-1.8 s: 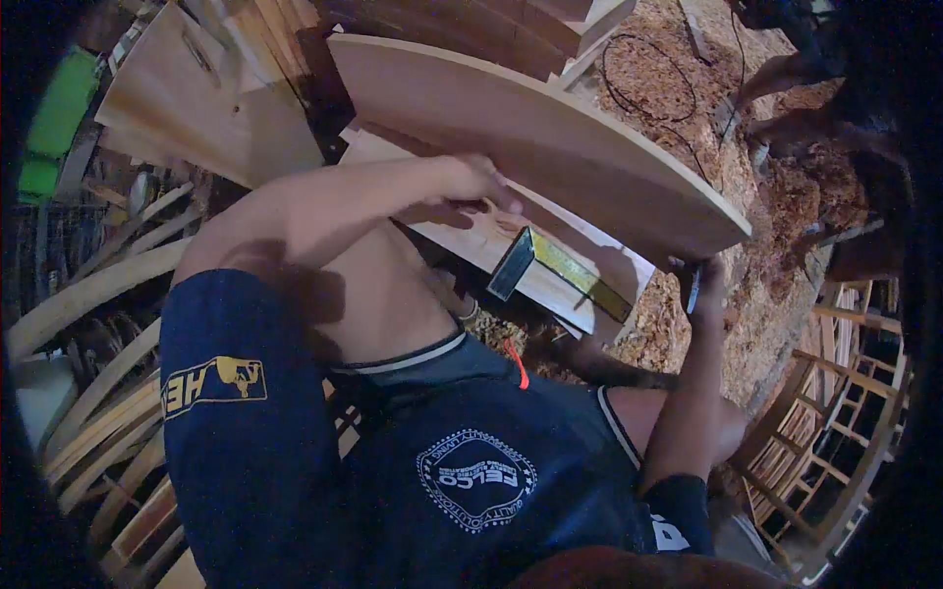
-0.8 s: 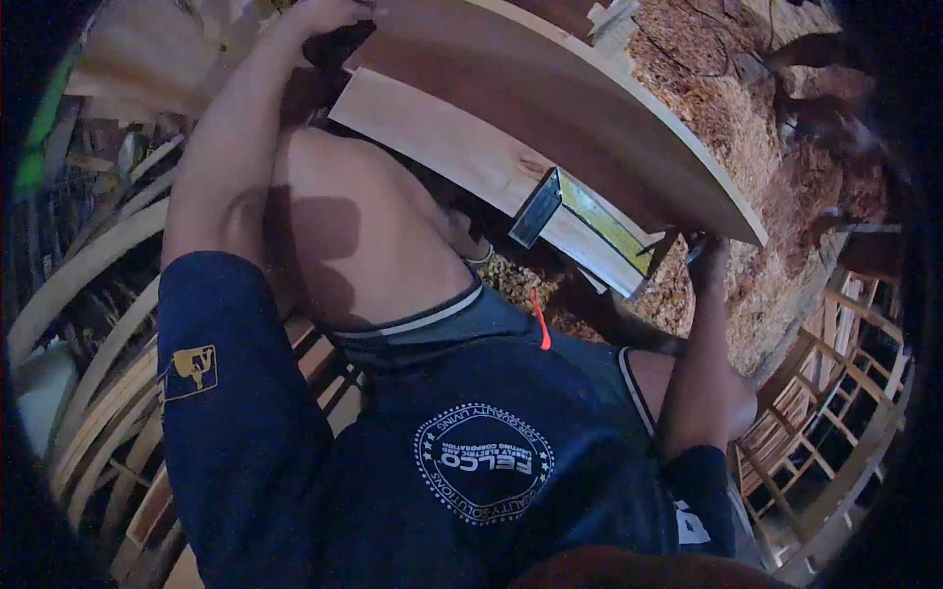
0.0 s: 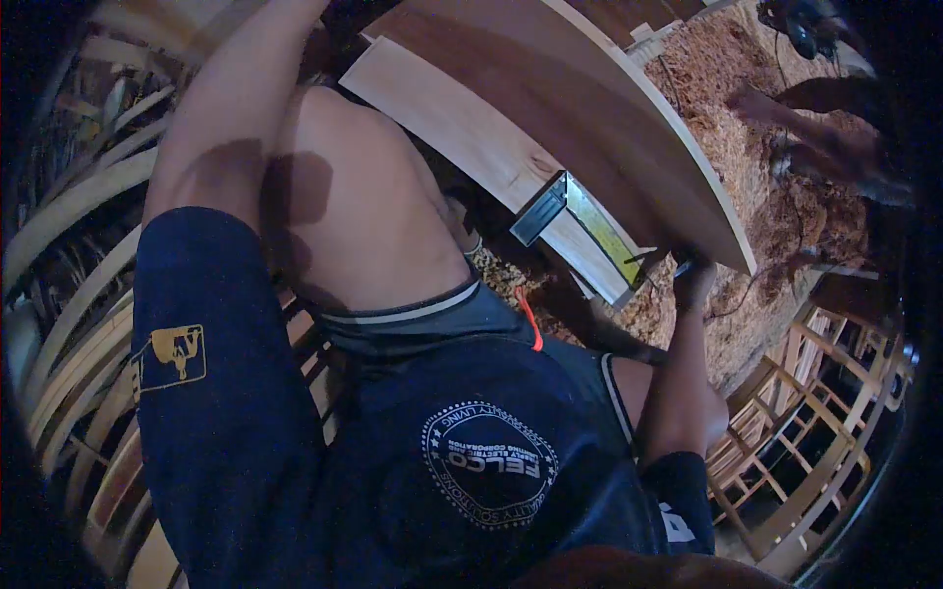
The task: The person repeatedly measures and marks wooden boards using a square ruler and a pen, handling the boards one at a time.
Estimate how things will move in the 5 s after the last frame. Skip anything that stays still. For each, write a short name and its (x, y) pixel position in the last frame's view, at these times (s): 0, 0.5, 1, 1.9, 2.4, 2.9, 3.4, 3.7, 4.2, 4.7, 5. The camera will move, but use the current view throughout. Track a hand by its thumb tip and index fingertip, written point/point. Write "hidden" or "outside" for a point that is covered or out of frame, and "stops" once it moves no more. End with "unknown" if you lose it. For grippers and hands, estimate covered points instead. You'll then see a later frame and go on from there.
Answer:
long pale wooden board: hidden hidden hidden (564, 73) (607, 147) (641, 168) (638, 166) (639, 170) (640, 169) (643, 179) (644, 180)
pen: hidden hidden hidden hidden (717, 286) (692, 272) (687, 268) (687, 268) (685, 268) (681, 264) (688, 275)

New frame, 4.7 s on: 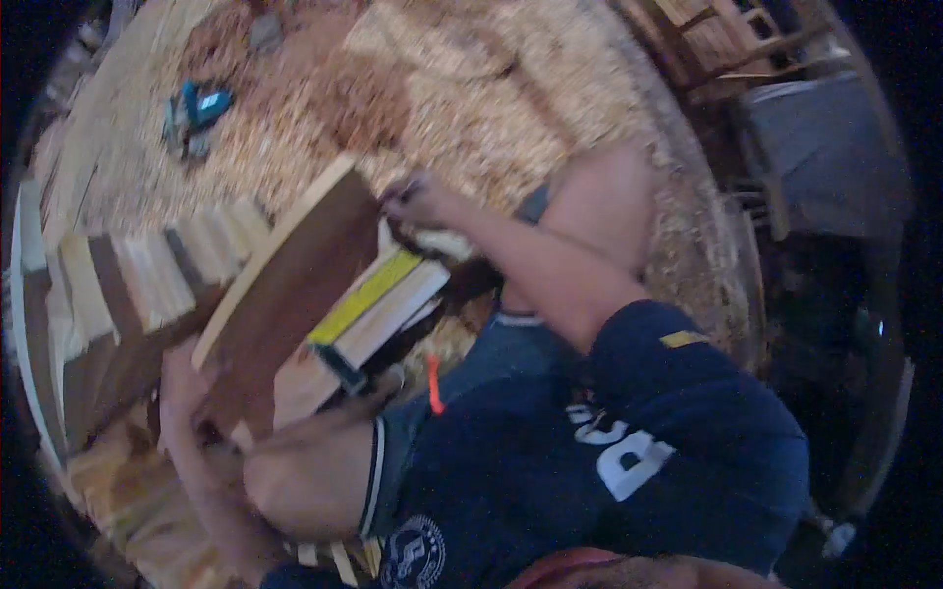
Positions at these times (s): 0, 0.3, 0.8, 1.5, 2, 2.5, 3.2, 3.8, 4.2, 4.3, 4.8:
long pale wooden board: (287, 294) (287, 296) (267, 319) (280, 299) (279, 293) (268, 312) (185, 361) hidden hidden hidden hidden
yellow square ruler with dark handle: (351, 306) (351, 306) (351, 306) (351, 306) (351, 306) (351, 306) (351, 306) (351, 306) (352, 308) (360, 299) (321, 275)
pen: (404, 191) (418, 179) (402, 194) (423, 173) (407, 178) (406, 201) (441, 123) hidden hidden (69, 114) (434, 150)
left hand: (224, 367)/(213, 352) (221, 376)/(204, 356) (206, 415)/(180, 384) (193, 412)/(172, 386) (192, 412)/(170, 384) (181, 434)/(152, 413) (115, 477)/(110, 474) unknown
right hand: (386, 208)/(385, 202) (399, 172)/(396, 163) (379, 193)/(365, 175) (416, 185)/(413, 163) (411, 181)/(400, 161) (370, 183)/(364, 173) (362, 134)/(358, 117) unknown

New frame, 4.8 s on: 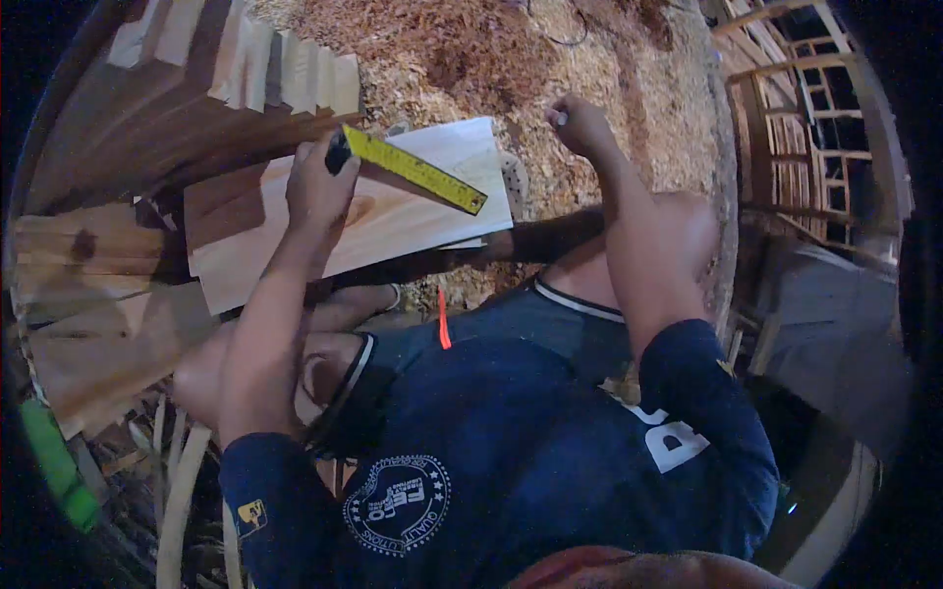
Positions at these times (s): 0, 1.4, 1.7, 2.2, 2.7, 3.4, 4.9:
yellow square ruler with dark handle: (395, 159) (470, 157) (470, 156) (470, 157) (473, 161) (473, 161) (476, 112)
pen: (560, 118) (530, 137) (527, 137) (526, 157) (529, 195) (527, 226) (517, 164)
left hand: (356, 157)/(338, 131) (456, 125)/(449, 101) (455, 123)/(448, 99) (467, 139)/(446, 101) (464, 139)/(445, 102) (463, 137)/(444, 101) (447, 141)/(421, 107)
right hand: (544, 120)/(549, 117) (507, 135)/(501, 132) (505, 135)/(499, 132) (502, 158)/(500, 155) (510, 190)/(507, 190) (512, 223)/(512, 221) (490, 157)/(514, 137)

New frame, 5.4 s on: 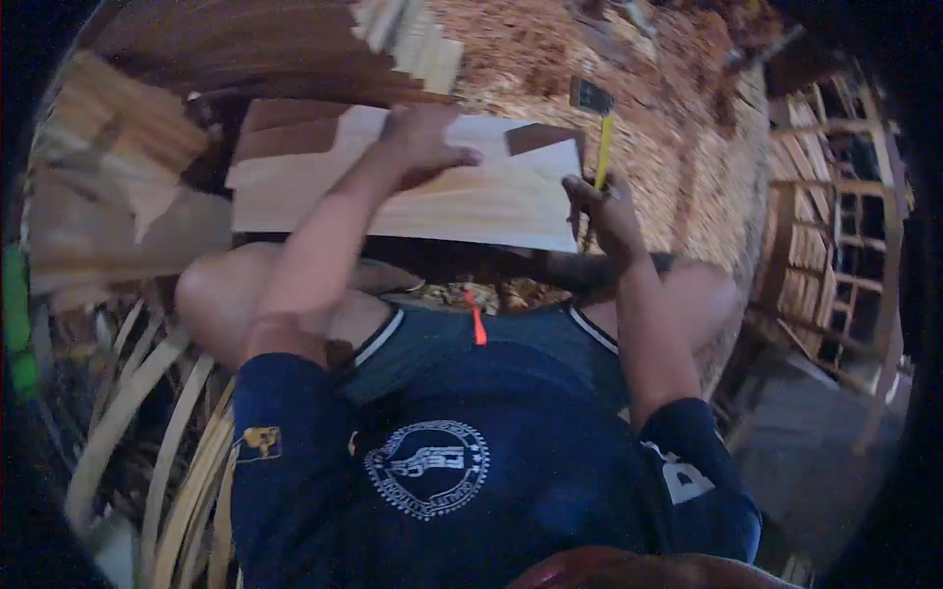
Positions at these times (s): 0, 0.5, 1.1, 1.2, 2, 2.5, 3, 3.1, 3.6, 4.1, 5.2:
wooden board with a dark knot: (405, 177) (421, 120) (98, 247) (102, 244) (115, 253) (117, 232) (130, 220) stops
yellow square ruler with dark handle: (606, 135) (671, 115) (601, 121) (597, 122) (569, 124) (535, 145) (569, 158) (556, 166) (538, 179) (535, 184) (537, 189)
pen: hidden hidden hidden hidden hidden hidden (551, 200) (528, 211) (529, 235) (623, 205) (558, 281)
left hand: (475, 158)/(463, 113) (388, 139)/(368, 92) (91, 253)/(86, 270) (96, 257)/(91, 276) (122, 252)/(107, 280) (130, 250)/(101, 289) (241, 144)/(237, 124) (317, 131)/(319, 103) (536, 149)/(539, 129) (533, 151)/(540, 131) (539, 172)/(542, 131)
right hand: (572, 180)/(577, 179) (623, 145)/(629, 139) (576, 162)/(588, 162) (571, 163)/(584, 163) (553, 170)/(566, 167) (544, 189)/(556, 175) (540, 202)/(560, 197) (524, 210)/(549, 200) (535, 237)/(546, 212) (609, 185)/(597, 189) (543, 270)/(537, 261)

